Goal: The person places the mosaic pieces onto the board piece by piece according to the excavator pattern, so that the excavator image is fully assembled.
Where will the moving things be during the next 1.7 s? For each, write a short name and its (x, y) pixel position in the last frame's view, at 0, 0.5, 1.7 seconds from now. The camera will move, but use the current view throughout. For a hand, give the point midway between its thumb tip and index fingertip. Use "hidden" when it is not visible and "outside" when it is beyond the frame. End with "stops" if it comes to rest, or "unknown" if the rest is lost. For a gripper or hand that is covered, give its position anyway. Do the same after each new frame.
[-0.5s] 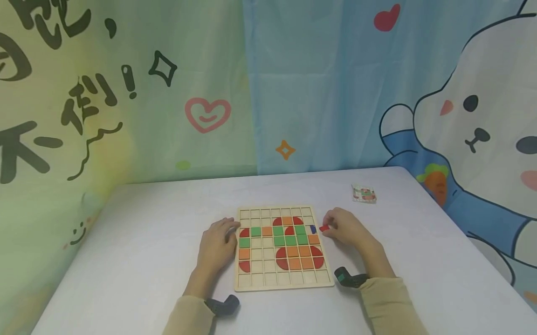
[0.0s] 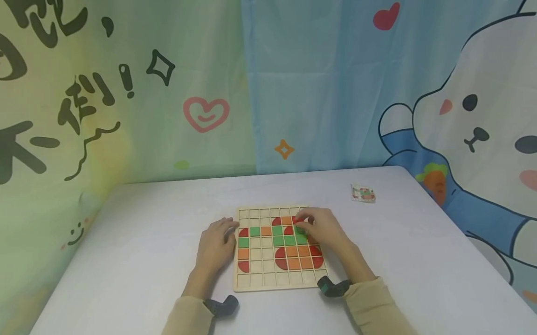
red quarter-circle mosaic piece: (297, 220) (256, 252) hidden
right hand: (301, 222) (260, 253) unknown

